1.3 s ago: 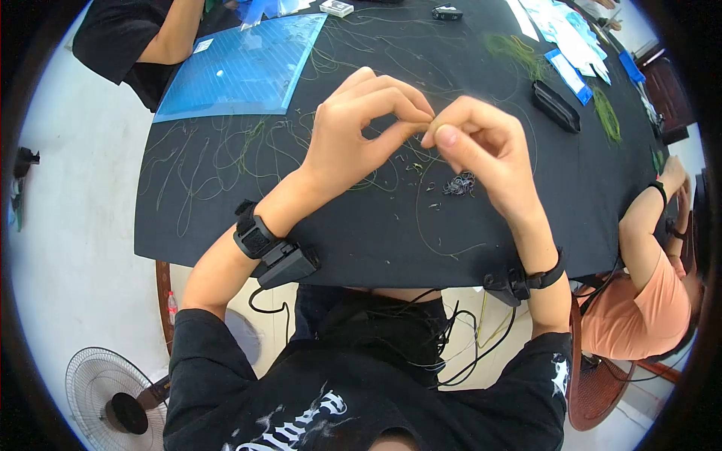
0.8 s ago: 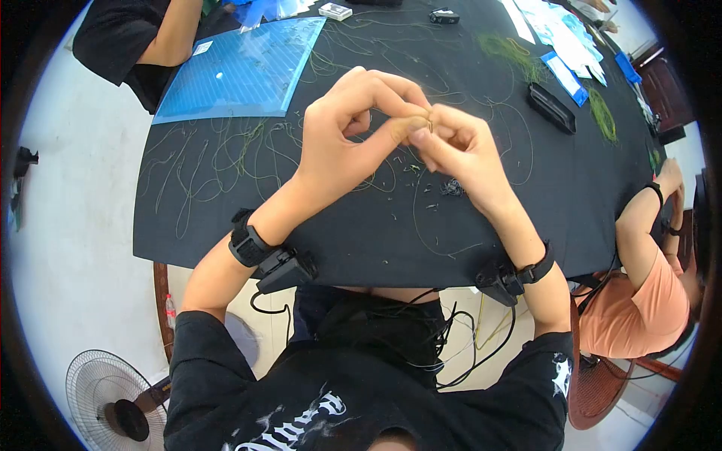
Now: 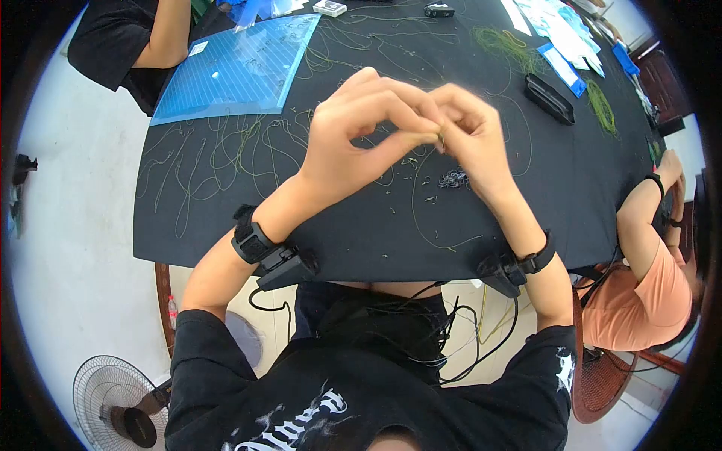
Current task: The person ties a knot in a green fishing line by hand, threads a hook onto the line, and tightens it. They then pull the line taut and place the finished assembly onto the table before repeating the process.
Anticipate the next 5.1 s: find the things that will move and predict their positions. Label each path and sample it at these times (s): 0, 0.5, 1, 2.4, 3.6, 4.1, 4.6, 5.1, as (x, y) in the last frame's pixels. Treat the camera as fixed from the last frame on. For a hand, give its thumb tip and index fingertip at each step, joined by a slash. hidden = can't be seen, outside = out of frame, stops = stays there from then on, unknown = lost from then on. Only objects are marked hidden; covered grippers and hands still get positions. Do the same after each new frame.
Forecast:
green fishing line with hook: (438, 138) (406, 110) (434, 120) (431, 130) (412, 97) (403, 52) (406, 41) (431, 137)
left hand: (423, 133)/(419, 129) (393, 96)/(392, 96) (418, 123)/(413, 121) (422, 146)/(423, 140) (382, 91)/(379, 83) (256, 19)/(263, 18) (261, 16)/(269, 16) (408, 122)/(408, 122)
right hand: (423, 111)/(416, 114) (401, 146)/(396, 145) (452, 92)/(440, 100) (450, 85)/(444, 68) (439, 102)/(444, 97) (547, 59)/(549, 58) (555, 60)/(554, 59) (454, 134)/(453, 123)

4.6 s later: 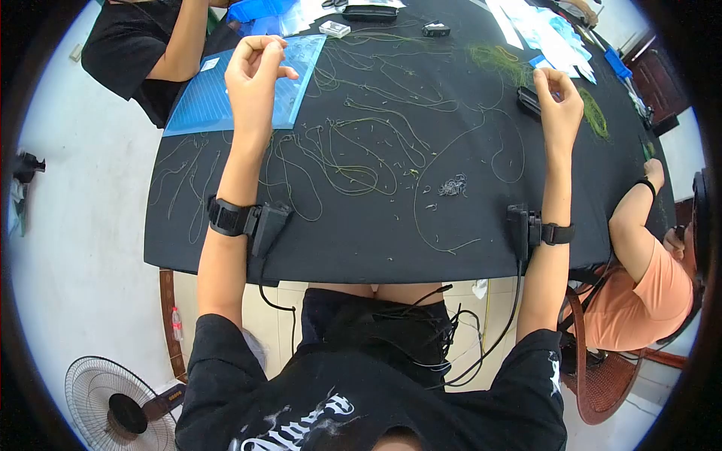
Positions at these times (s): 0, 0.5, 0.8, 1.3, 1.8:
green fishing line with hook: (404, 65) (424, 146) (425, 166) (426, 166) (416, 154)
left hand: (281, 41)/(287, 42) (405, 134)/(405, 134) (419, 159)/(420, 150) (428, 157)/(444, 116) (416, 147)/(415, 149)
right hand: (538, 73)/(538, 72) (444, 144)/(442, 134) (433, 161)/(433, 150) (423, 163)/(432, 148) (419, 146)/(435, 100)

